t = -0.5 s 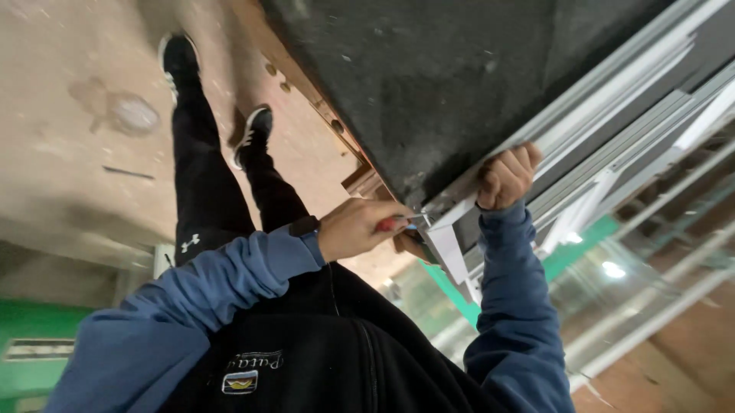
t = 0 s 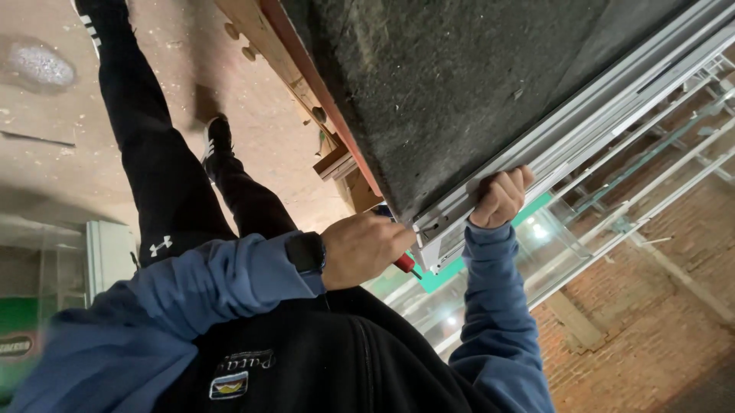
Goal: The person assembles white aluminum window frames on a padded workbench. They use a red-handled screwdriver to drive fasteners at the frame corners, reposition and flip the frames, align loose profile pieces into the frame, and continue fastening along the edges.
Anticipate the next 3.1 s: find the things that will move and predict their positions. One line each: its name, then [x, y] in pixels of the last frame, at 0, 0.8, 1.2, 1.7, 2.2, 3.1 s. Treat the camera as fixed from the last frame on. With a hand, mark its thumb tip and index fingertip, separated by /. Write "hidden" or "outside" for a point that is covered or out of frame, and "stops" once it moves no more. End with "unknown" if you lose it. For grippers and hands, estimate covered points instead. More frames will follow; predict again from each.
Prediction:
red-handled screwdriver: [403, 262] [404, 284] [466, 320] [442, 290] [412, 317] [356, 312]
large white aluminum window frame: [586, 126] [580, 160] [630, 295] [517, 258] [498, 286] [501, 293]
left hand: [401, 250]/[393, 246] [410, 281]/[422, 269] [451, 338]/[475, 331] [427, 247]/[419, 229] [377, 278]/[371, 256] [393, 289]/[384, 257]
right hand: [490, 185]/[486, 192] [493, 203]/[493, 200] [464, 322]/[457, 286] [430, 288]/[444, 293] [403, 311]/[420, 309] [357, 301]/[364, 294]

